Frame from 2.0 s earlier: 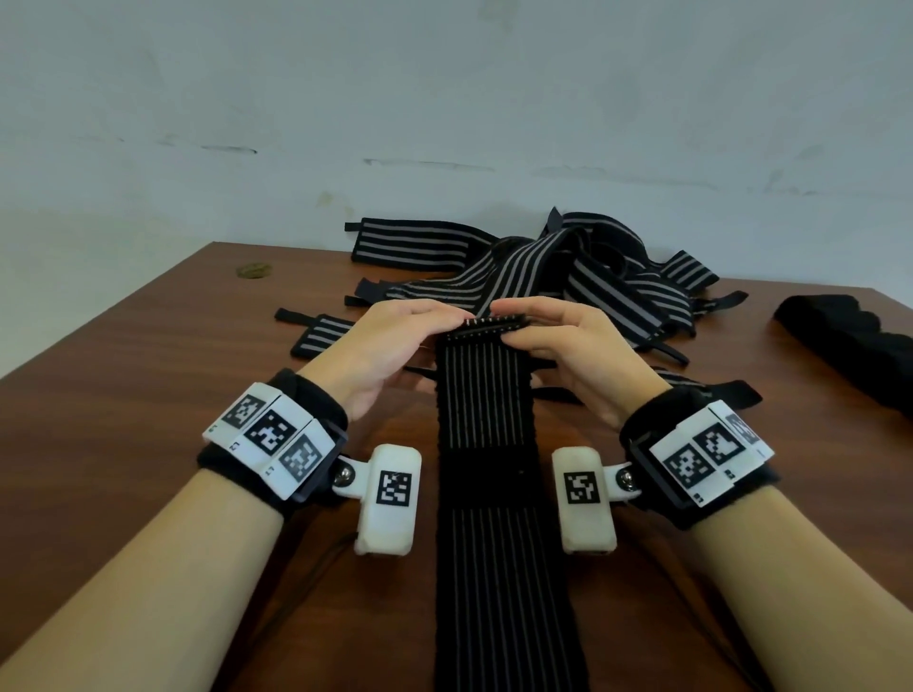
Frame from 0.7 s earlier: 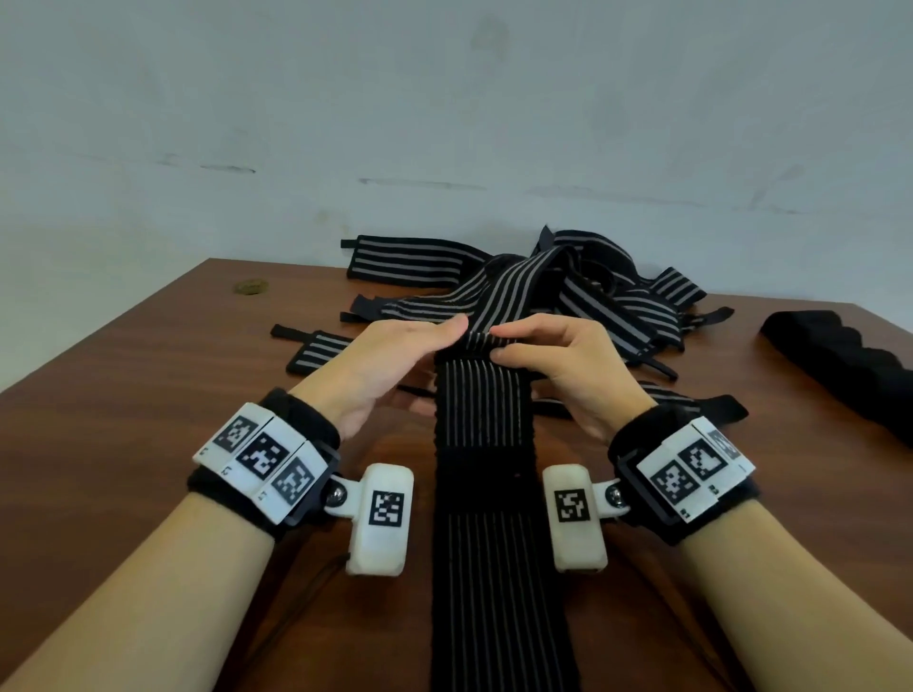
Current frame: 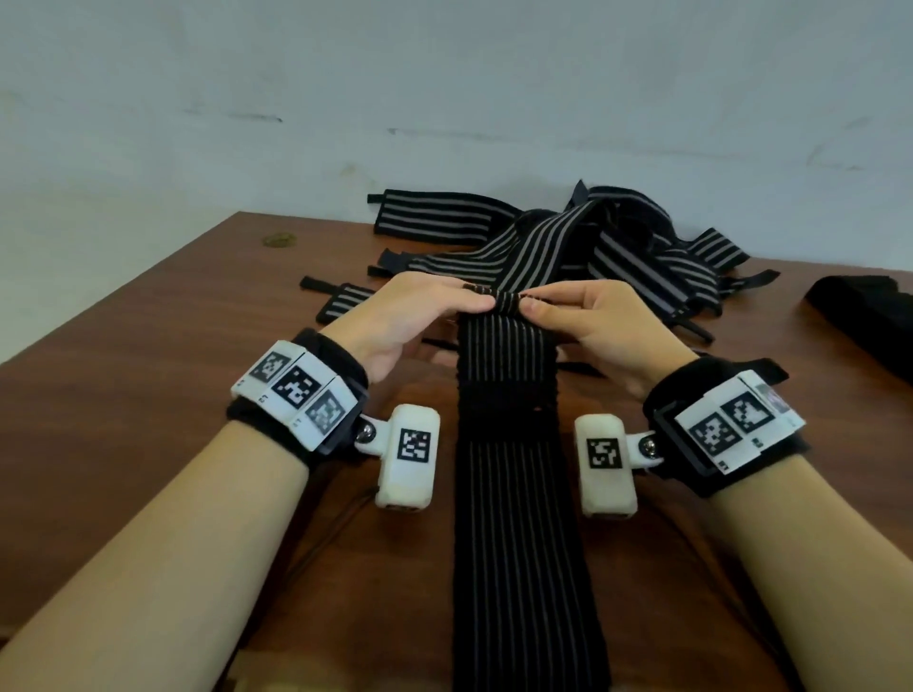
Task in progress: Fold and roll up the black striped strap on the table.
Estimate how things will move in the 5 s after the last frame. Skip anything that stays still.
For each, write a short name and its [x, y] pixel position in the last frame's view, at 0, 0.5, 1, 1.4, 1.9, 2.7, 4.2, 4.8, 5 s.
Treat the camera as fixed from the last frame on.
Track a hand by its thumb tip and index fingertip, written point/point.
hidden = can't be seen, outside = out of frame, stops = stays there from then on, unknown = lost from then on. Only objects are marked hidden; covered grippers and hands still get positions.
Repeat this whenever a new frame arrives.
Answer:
black strap with thin stripes: [514, 478] [515, 460] [513, 440] [512, 441] [508, 422] [482, 373] [507, 424] [502, 428] [500, 428]
left hand: [494, 292]/[505, 303] [490, 294]/[509, 293] [485, 266]/[504, 291] [487, 279]/[500, 289] [459, 253]/[466, 230] [411, 225]/[410, 196] [470, 242]/[499, 282] [472, 267]/[499, 273] [481, 254]/[490, 273]
right hand: [523, 307]/[510, 304] [519, 315]/[516, 287] [530, 286]/[517, 278] [517, 307]/[509, 294] [508, 323]/[499, 304] [505, 391]/[475, 340] [532, 291]/[525, 267] [529, 286]/[511, 291] [528, 295]/[509, 288]

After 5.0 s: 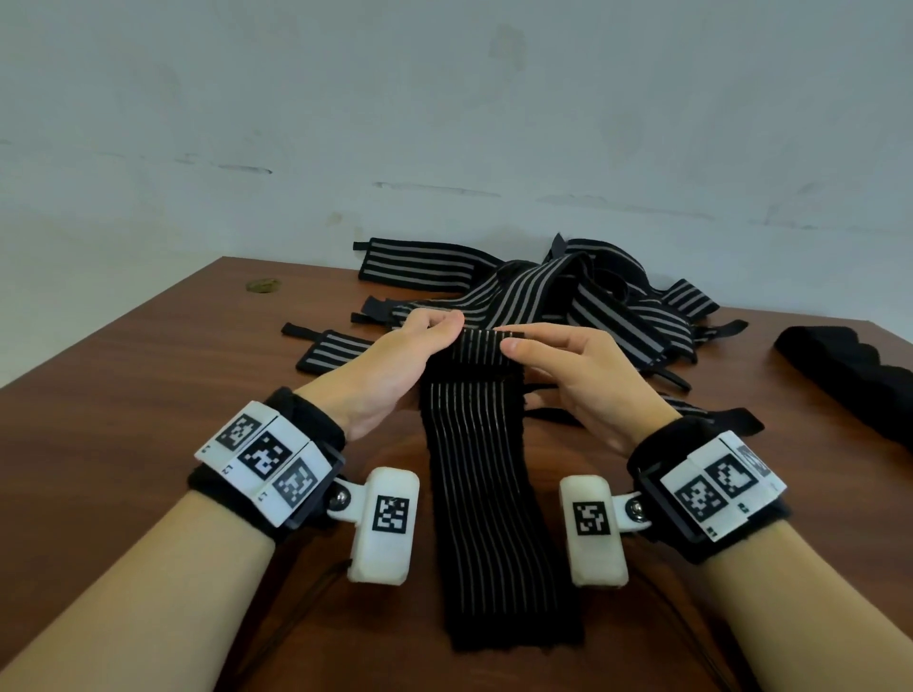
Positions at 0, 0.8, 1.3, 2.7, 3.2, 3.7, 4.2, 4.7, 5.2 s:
black strap with thin stripes: [482, 482] [477, 454] [470, 438] [479, 413] [474, 404] [487, 415] [479, 377] [485, 377] [478, 380]
left hand: [462, 307]/[472, 324] [467, 323]/[480, 295] [455, 314]/[482, 330] [467, 325]/[485, 332] [462, 332]/[466, 307] [454, 302]/[496, 335] [477, 331]/[484, 322] [475, 317]/[499, 342] [467, 321]/[490, 344]
right hand: [508, 347]/[490, 339] [511, 342]/[494, 324] [504, 359]/[497, 314] [494, 362]/[502, 300] [487, 376]/[471, 348] [500, 358]/[493, 318] [504, 340]/[492, 321] [505, 361]/[499, 320] [489, 372]/[488, 321]

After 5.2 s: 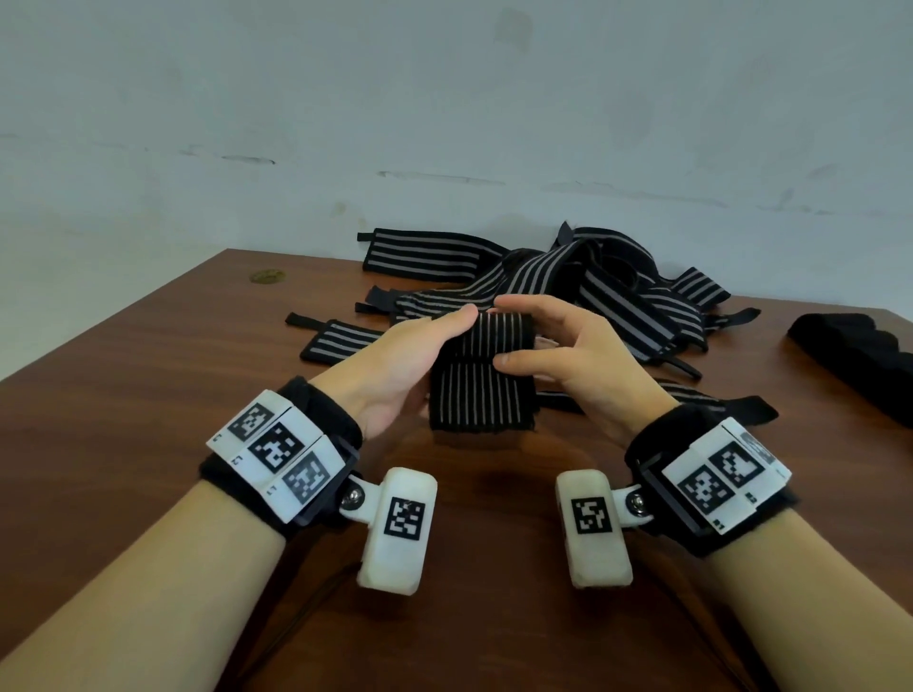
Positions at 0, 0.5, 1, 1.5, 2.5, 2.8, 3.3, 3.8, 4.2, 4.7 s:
black strap with thin stripes: [484, 367] [482, 363] [493, 343] [513, 337] [568, 309] hidden outside outside outside outside
left hand: [473, 306]/[496, 330] [472, 306]/[502, 321] [481, 294]/[503, 331] [484, 306]/[490, 313] [489, 309]/[500, 297] [598, 297]/[565, 274] outside outside outside [657, 206]/[652, 266]
right hand: [494, 358]/[494, 307] [503, 333]/[488, 318] [504, 359]/[505, 311] [503, 322]/[491, 317] [532, 314]/[522, 301] [670, 285]/[640, 291] outside outside outside [687, 324]/[706, 289]

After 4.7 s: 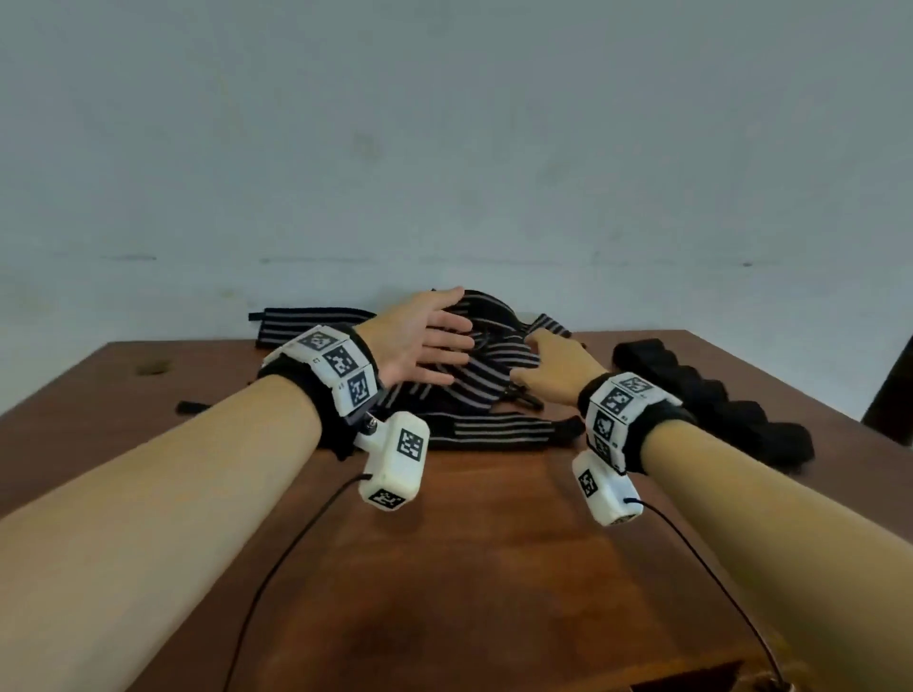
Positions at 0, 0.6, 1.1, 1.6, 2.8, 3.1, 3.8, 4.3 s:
black strap with wide gray stripes: hidden hidden [415, 359] [372, 253] [382, 279] [355, 372] [375, 440] [365, 293]
left hand: [458, 294]/[469, 333] [301, 310]/[312, 346] [416, 385]/[377, 344] [343, 202]/[352, 215] [233, 265]/[274, 284] [377, 282]/[367, 316] [374, 337]/[379, 355] [244, 225]/[264, 224]
right hand: [509, 369]/[524, 340] [419, 349]/[412, 333] [465, 398]/[454, 399] [412, 358]/[452, 288] [417, 243]/[404, 251] [384, 314]/[390, 273] [495, 328]/[510, 296] [405, 319]/[403, 314]

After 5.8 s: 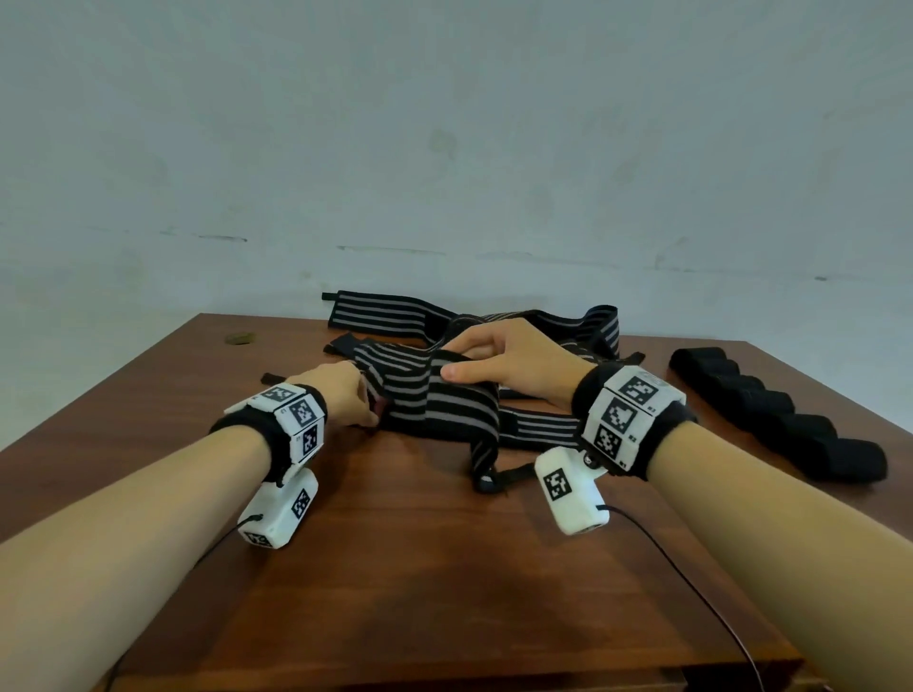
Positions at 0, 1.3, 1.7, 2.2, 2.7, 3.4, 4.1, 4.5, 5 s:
black strap with wide gray stripes: [435, 395] [459, 457] [459, 482] [454, 483] [467, 493] [459, 480] [441, 395] [439, 390] [467, 427]
black strap with wide gray stripes: [528, 428] [486, 405] [448, 336] [450, 369] [448, 354] [445, 308] [441, 366] [435, 362] [472, 413]
left hand: [383, 411]/[360, 418] [317, 281]/[317, 280] [418, 268]/[424, 246] [407, 268]/[402, 260] [418, 212]/[459, 241] [414, 185]/[424, 189] [414, 254]/[338, 200] [414, 262]/[355, 215] [434, 271]/[453, 302]
right hand: [448, 370]/[441, 358] [518, 385]/[524, 387] [494, 327]/[457, 281] [439, 290]/[437, 298] [435, 285]/[450, 322] [437, 286]/[426, 304] [431, 306]/[416, 315] [453, 309]/[427, 342] [451, 330]/[456, 307]

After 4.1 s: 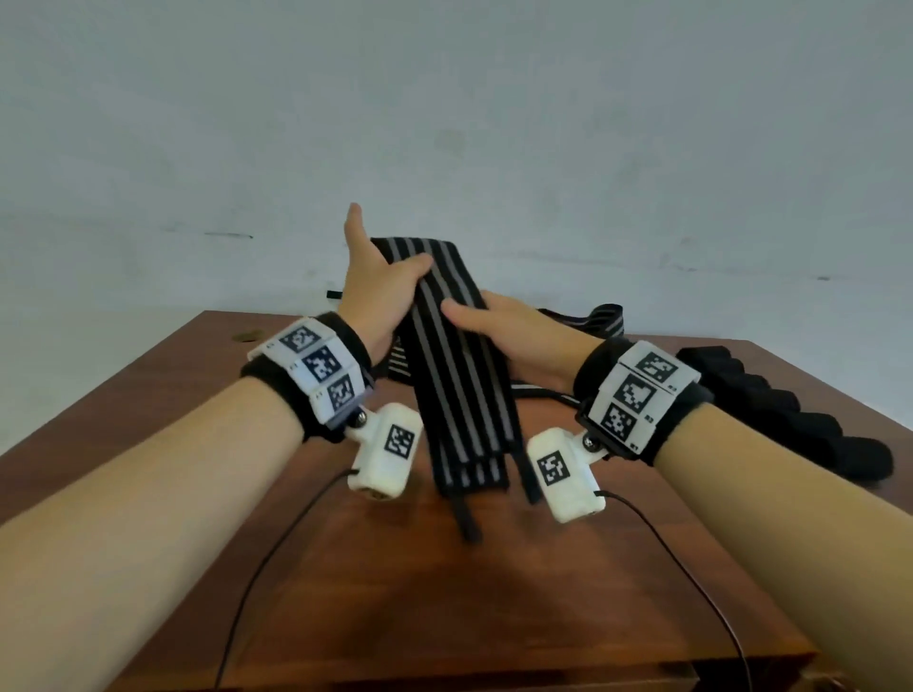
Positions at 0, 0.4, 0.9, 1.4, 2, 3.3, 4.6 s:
black strap with wide gray stripes: [454, 392] [453, 387] [480, 424] [463, 386] [453, 366] [436, 328] [432, 365]
black strap with wide gray stripes: [456, 364] [450, 358] [487, 410] [471, 375] [468, 362] [484, 348] [474, 361]
left hand: [428, 252]/[352, 198] [428, 259]/[368, 212] [449, 269]/[467, 300] [448, 252]/[464, 268] [453, 242]/[476, 257] [432, 230]/[453, 237] [481, 275]/[488, 268]
right hand: [446, 303]/[429, 312] [468, 307]/[440, 339] [465, 328]/[468, 305] [461, 240]/[469, 226] [465, 253]/[475, 246] [488, 252]/[472, 226] [496, 235]/[488, 227]

